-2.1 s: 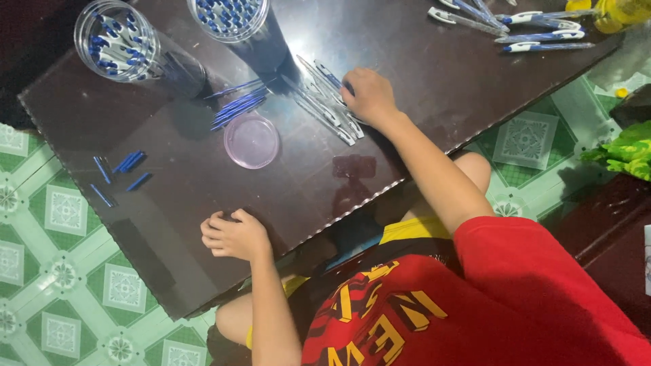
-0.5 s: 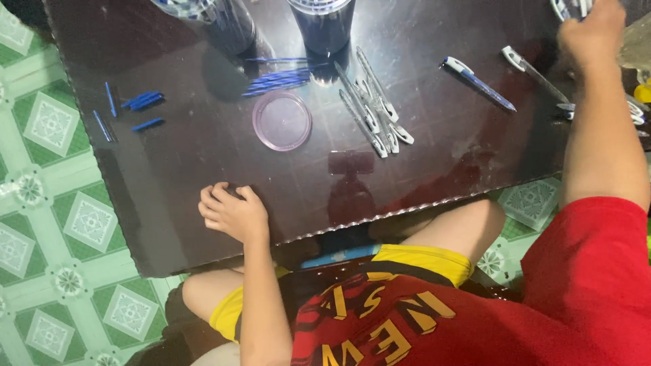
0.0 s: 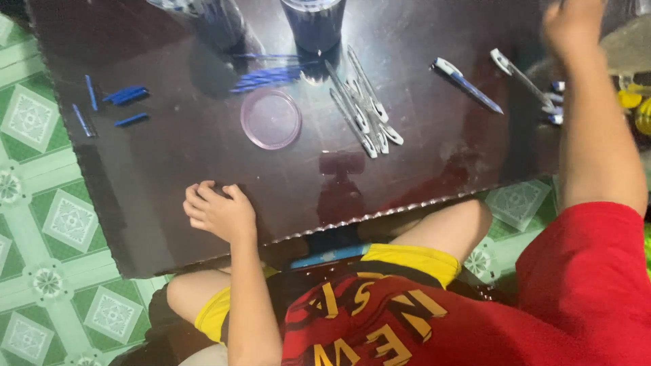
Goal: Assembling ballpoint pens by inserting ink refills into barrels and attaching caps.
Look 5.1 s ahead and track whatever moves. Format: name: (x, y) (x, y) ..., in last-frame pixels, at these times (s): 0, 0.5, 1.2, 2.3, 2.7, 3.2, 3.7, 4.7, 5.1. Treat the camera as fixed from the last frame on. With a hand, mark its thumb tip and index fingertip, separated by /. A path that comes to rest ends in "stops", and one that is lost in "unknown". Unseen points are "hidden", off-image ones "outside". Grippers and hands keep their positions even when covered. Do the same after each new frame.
bunch of blue pens with white clips: (627, 38) outside outside outside outside outside (570, 125) (443, 144) (453, 150)
left hand: (225, 192)/(214, 187) (220, 189)/(209, 184) (223, 190)/(213, 183) (221, 192)/(210, 187) (220, 196)/(208, 189) (221, 195)/(210, 189) (224, 195)/(213, 189) (251, 171)/(233, 160) (290, 168)/(270, 146)

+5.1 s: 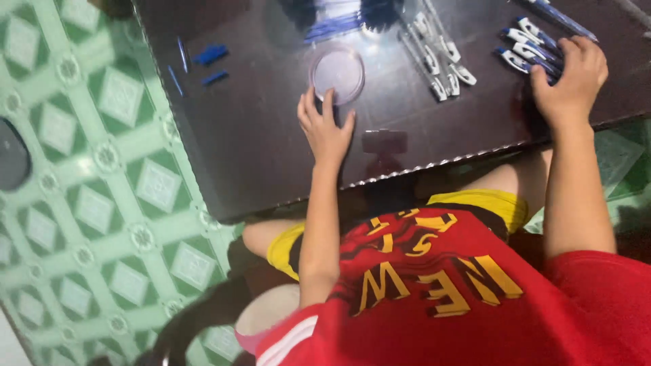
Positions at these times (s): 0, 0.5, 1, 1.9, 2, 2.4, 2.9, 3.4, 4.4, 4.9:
bunch of blue pens with white clips: (537, 53) (537, 49) (554, 47) stops
clear pen barrel with white clip: hidden (524, 63) (542, 62) (519, 84) (518, 87) (493, 91) (507, 91) (501, 96) (550, 146) (504, 128)
short blue pen end plug: hidden hidden hidden (446, 56) (414, 58) (245, 74) (228, 77) stops
left hand: (351, 112)/(333, 90) (460, 78)/(478, 47) (520, 56)/(514, 54) (432, 62)/(432, 58) (395, 69)/(395, 62) (241, 86)/(241, 85) (263, 80)/(248, 75) (472, 96)/(477, 99) (375, 56)/(376, 69) (334, 35)/(325, 46)
right hand: (535, 65)/(560, 39) (523, 76)/(539, 63) (541, 68)/(544, 51) (520, 99)/(497, 69) (516, 98)/(496, 73) (502, 99)/(478, 78) (506, 98)/(496, 82) (519, 105)/(482, 100) (546, 147)/(528, 131) (499, 128)/(482, 112)

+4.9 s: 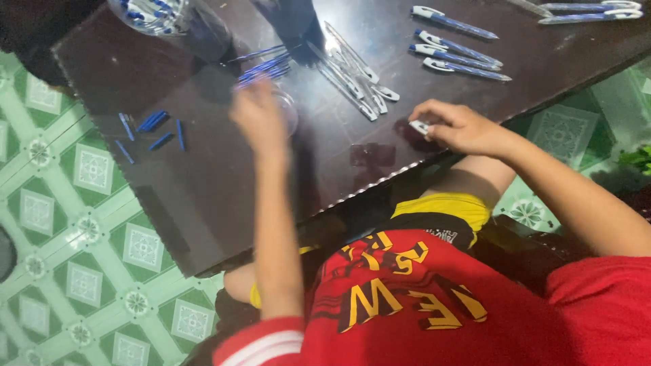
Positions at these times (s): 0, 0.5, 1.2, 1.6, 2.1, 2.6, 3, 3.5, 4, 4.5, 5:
clear pen barrel with white clip: (427, 130) (390, 143) (409, 148) (436, 125) (458, 80) stops
clear pen barrel with white clip: (372, 80) (372, 80) (372, 80) (372, 80) (372, 80) (374, 71) (386, 107) (366, 122) (265, 191) (228, 235) (248, 206)
left hand: (260, 78)/(258, 88) (365, 138)/(377, 135) (379, 142)/(379, 138) (401, 118)/(398, 121) (313, 145)/(322, 154) (316, 144)/(315, 142) (348, 132)/(346, 127) (325, 148)/(323, 141) (250, 190)/(241, 178) (211, 221)/(202, 203) (238, 188)/(238, 177)
right hand: (431, 129)/(413, 118) (396, 147)/(378, 144) (408, 148)/(382, 144) (425, 122)/(408, 114) (422, 74)/(416, 52) (374, 65)/(374, 59) (385, 102)/(388, 106) (367, 117)/(368, 119) (293, 180)/(287, 186) (269, 66)/(262, 58) (260, 57)/(264, 58)

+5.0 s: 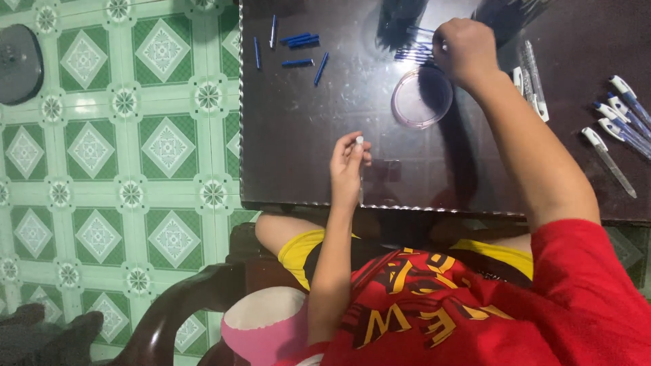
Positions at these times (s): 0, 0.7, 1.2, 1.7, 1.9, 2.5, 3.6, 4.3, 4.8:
short blue pen end plug: (320, 68) (320, 68) (320, 68) (333, 93) (337, 101) (398, 131) hidden hidden hidden
clear pen barrel with white clip: (360, 166) (415, 179) (389, 179) (317, 199) (311, 186) (359, 192) (395, 181) hidden hidden
thin blue ink refill: (427, 32) (475, 150) (415, 149) (306, 161) (307, 156) (376, 166) hidden hidden hidden
left hand: (359, 145)/(360, 135) (424, 182)/(435, 166) (394, 180)/(397, 160) (311, 179)/(312, 167) (311, 175)/(312, 164) (364, 188)/(372, 173) (392, 186)/(403, 158) (369, 126)/(362, 116) (354, 130)/(336, 119)
right hand: (439, 39)/(442, 42) (452, 162)/(444, 160) (398, 165)/(393, 161) (340, 82)/(331, 82) (336, 102)/(337, 101) (411, 111)/(412, 104) (406, 164)/(405, 154) (480, 34)/(505, 14) outside

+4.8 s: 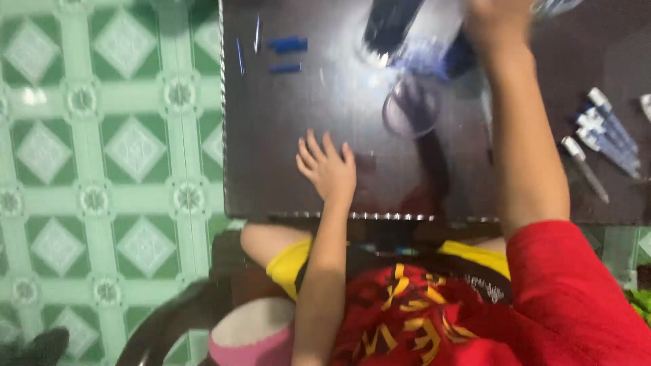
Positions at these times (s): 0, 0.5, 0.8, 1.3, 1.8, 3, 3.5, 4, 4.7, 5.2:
blue pen with white clip: (613, 120) (613, 120) (613, 120) (613, 120) (613, 120) (613, 120) (613, 120) (613, 120) (595, 110) (627, 106)
blue pen with white clip: (606, 154) (607, 150) outside (609, 154) (618, 161) stops
right hand: (528, 22)/(532, 5) (598, 147)/(602, 143) (627, 131)/(633, 127) (584, 138)/(588, 135) (587, 128)/(591, 121) unknown

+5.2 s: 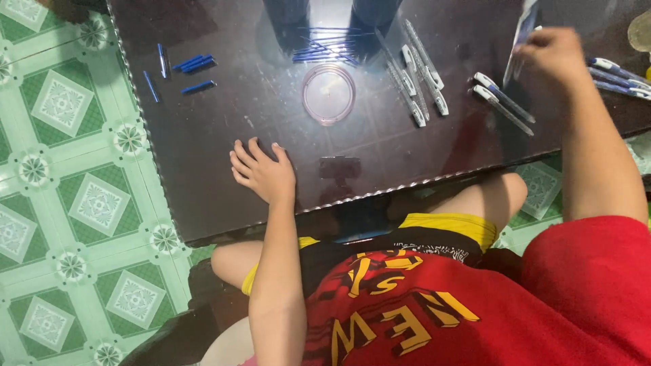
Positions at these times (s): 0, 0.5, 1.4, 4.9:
blue pen with white clip: (523, 41) (479, 40) (409, 119) (232, 139)
left hand: (272, 146)/(255, 140) (271, 146)/(256, 140) (270, 148)/(255, 141) (268, 188)/(291, 189)
right hand: (512, 47)/(516, 48) (498, 24)/(521, 14) (406, 105)/(418, 110) (322, 18)/(284, 29)

